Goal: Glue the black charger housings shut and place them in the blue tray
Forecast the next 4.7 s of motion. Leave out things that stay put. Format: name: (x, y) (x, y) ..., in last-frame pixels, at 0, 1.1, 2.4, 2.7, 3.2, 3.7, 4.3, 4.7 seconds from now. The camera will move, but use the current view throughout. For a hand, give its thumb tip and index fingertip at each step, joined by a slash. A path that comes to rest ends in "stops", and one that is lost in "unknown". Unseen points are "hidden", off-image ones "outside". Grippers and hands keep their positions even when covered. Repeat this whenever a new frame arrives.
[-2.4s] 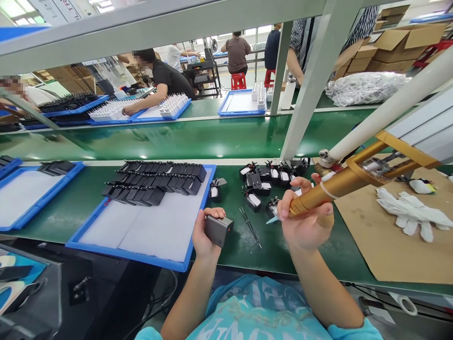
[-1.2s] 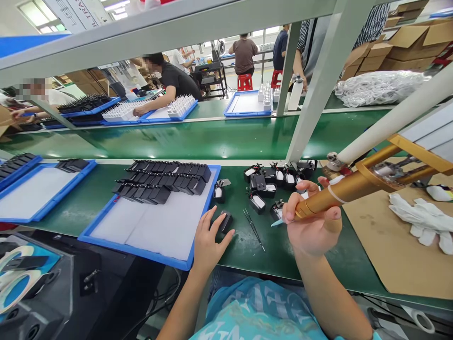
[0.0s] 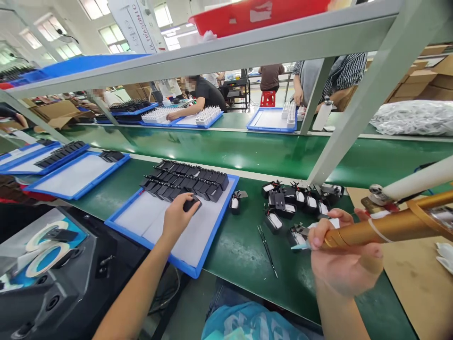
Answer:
black charger housing: (190, 203) (188, 194) (189, 199) stops
black charger housing: (235, 203) (235, 203) (242, 250) (242, 250) (241, 245) stops
left hand: (197, 203)/(192, 201) (197, 192)/(191, 190) (247, 266)/(258, 234) (247, 260)/(259, 238) (242, 253)/(250, 230) (246, 249)/(249, 225) (258, 254)/(249, 213) (258, 247)/(243, 213)
right hand: (382, 244)/(356, 211) (376, 240)/(353, 211) (376, 240)/(357, 213) (375, 239)/(356, 212) (373, 238)/(354, 212) (371, 238)/(354, 213) stops

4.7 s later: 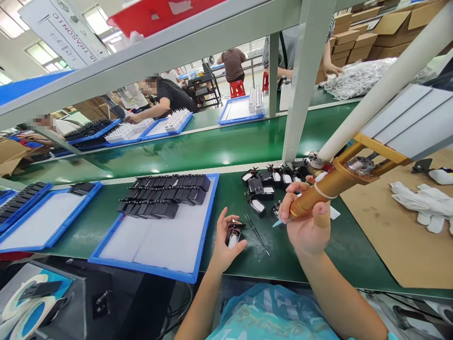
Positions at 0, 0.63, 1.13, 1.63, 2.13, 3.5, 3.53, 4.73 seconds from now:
gold glue dispenser gun: (324, 189) (324, 189) (313, 190) (305, 197) (306, 198) (311, 194) (311, 194) (321, 193)
black charger housing: (233, 238) (233, 238) (231, 242) (241, 239) (242, 240) (237, 233) stops
left hand: (244, 236)/(226, 208) (227, 236)/(216, 217) (235, 248)/(232, 231) (245, 245)/(241, 231) (245, 248)/(242, 233) (242, 240)/(237, 221) (243, 240)/(238, 219) (244, 229)/(247, 225)
right hand: (318, 201)/(308, 183) (318, 200)/(307, 184) (317, 200)/(289, 180) (306, 212)/(276, 188) (308, 212)/(279, 193) (320, 206)/(288, 185) (321, 205)/(289, 185) (327, 202)/(300, 189)

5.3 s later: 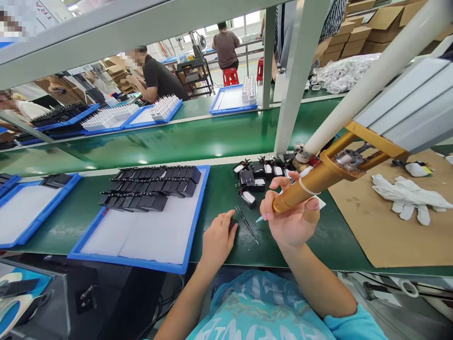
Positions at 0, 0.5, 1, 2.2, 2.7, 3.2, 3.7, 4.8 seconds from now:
gold glue dispenser gun: (310, 185) (312, 182) (311, 183) (293, 184) (298, 183) (304, 183) (311, 182) (296, 191)
black charger housing: (230, 225) (229, 231) (229, 233) hidden hidden hidden (166, 202) (166, 202)
black charger housing: (239, 169) (239, 169) (239, 169) hidden hidden (218, 229) (215, 235) (228, 239)
left hand: (234, 223)/(232, 211) (224, 216)/(233, 210) (221, 223)/(227, 211) (236, 175)/(238, 157) unknown

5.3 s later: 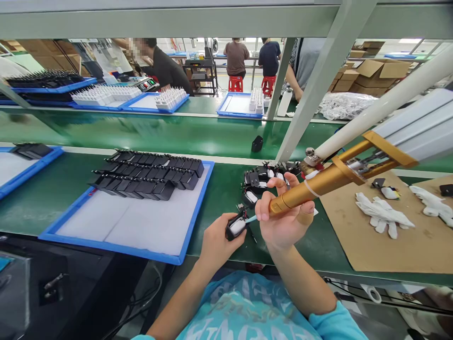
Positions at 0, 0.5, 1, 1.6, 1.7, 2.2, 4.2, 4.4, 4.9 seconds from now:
gold glue dispenser gun: (314, 187) (314, 189) (317, 185) (325, 185) (325, 186) (326, 186) (325, 187) (327, 188) (329, 187)
black charger housing: (236, 227) (246, 226) (230, 224) (231, 216) (231, 220) (230, 224) hidden (175, 194) (175, 194)
black charger housing: (257, 144) (257, 144) (257, 144) (257, 144) (257, 144) (257, 144) (187, 135) (192, 131) (236, 216)
left hand: (242, 231)/(238, 219) (253, 229)/(249, 214) (236, 228)/(233, 216) (231, 218)/(239, 210) (232, 220)/(240, 207) (237, 217)/(241, 211) (191, 140)/(185, 136) (191, 137)/(189, 129) (220, 222)/(236, 223)
right hand: (313, 199)/(288, 177) (310, 202)/(281, 188) (321, 198)/(294, 177) (327, 196)/(302, 177) (328, 197)/(303, 177) (330, 197)/(306, 180) (328, 199)/(299, 181) (335, 199)/(304, 178) (329, 200)/(309, 179)

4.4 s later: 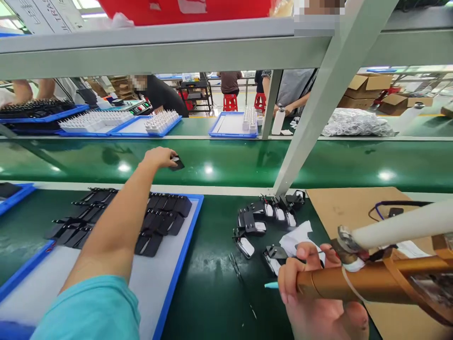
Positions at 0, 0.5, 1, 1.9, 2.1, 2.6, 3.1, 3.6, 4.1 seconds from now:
gold glue dispenser gun: (357, 284) (362, 288) (363, 295) (336, 288) (335, 290) (336, 291) (332, 313) (331, 294) (344, 284)
black charger housing: (176, 163) outside outside outside outside outside outside (221, 338) (219, 322)
left hand: (177, 168)/(176, 158) (207, 293)/(229, 293) (219, 307)/(205, 279) (231, 300)/(226, 275) (232, 308)/(228, 284) (232, 306)/(228, 283) (244, 308)/(239, 284) (230, 298)/(227, 276) (229, 282)/(231, 262)
right hand: (376, 314)/(316, 252) (367, 318)/(325, 263) (371, 330)/(330, 272) (335, 320)/(291, 258) (336, 323)/(293, 264) (339, 323)/(294, 261) outside/(282, 298) (356, 332)/(293, 266) (362, 311)/(310, 259)

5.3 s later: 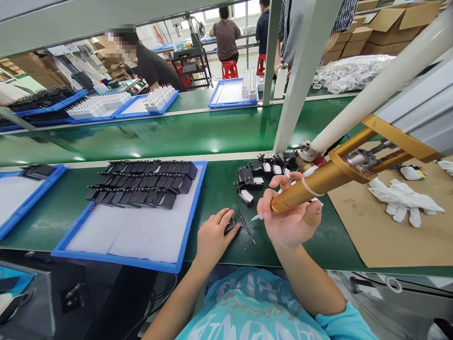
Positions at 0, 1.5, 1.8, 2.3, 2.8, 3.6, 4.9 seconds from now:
black charger housing: (229, 226) (222, 229) (205, 238) (200, 265) (199, 248) (202, 228) (170, 203)
left hand: (236, 224)/(234, 213) (205, 207)/(221, 212) (194, 215)/(214, 216) (182, 245)/(214, 238) (216, 245)/(220, 225) (213, 218)/(221, 210) (254, 206)/(242, 170)

